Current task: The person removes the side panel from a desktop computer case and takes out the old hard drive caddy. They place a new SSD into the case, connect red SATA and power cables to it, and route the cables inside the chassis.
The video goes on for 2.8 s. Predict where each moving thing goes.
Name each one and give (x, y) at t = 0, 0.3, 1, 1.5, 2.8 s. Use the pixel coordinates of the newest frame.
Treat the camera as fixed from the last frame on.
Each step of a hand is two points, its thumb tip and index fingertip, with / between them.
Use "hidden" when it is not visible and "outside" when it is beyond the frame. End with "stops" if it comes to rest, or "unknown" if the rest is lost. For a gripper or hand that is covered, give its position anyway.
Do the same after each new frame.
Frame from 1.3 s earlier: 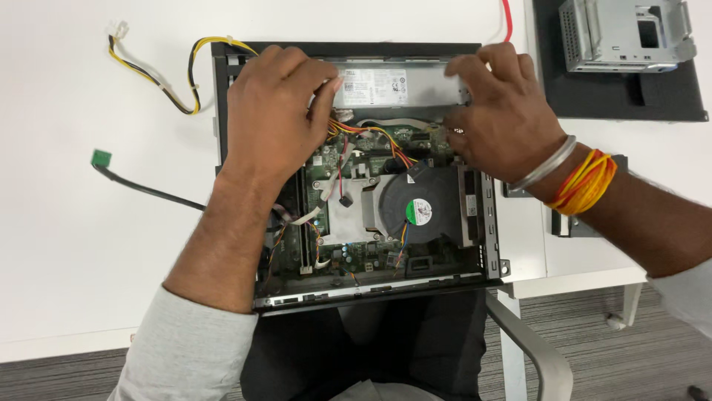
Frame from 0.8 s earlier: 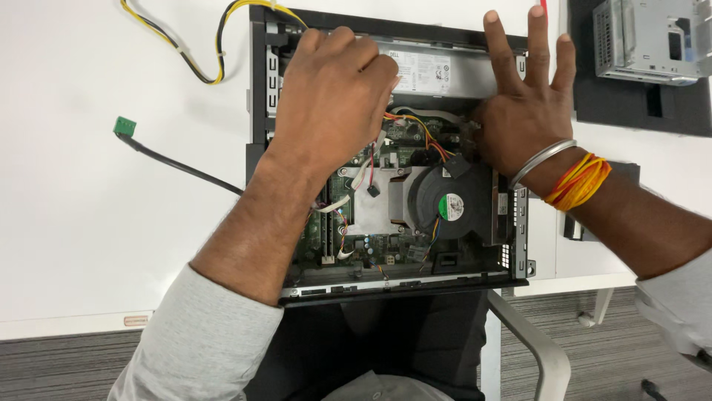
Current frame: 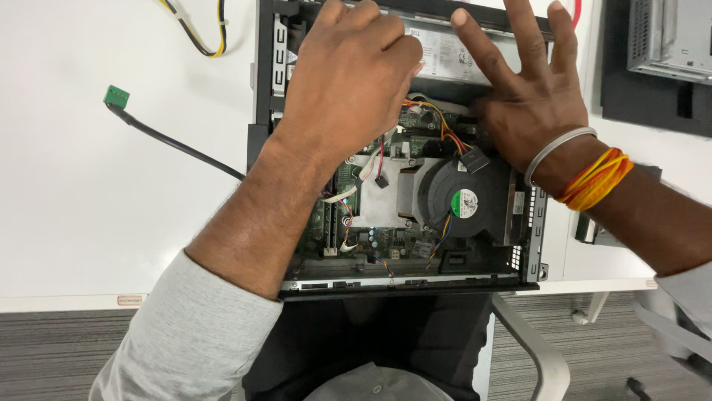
left hand: (409, 64)/(399, 67) (404, 62)/(396, 65) (389, 60)/(394, 62) (418, 69)/(411, 62) (478, 114)/(466, 105)
right hand: (488, 111)/(501, 120) (490, 120)/(493, 120) (500, 105)/(511, 107) (502, 133)/(504, 108) (500, 222)/(524, 195)

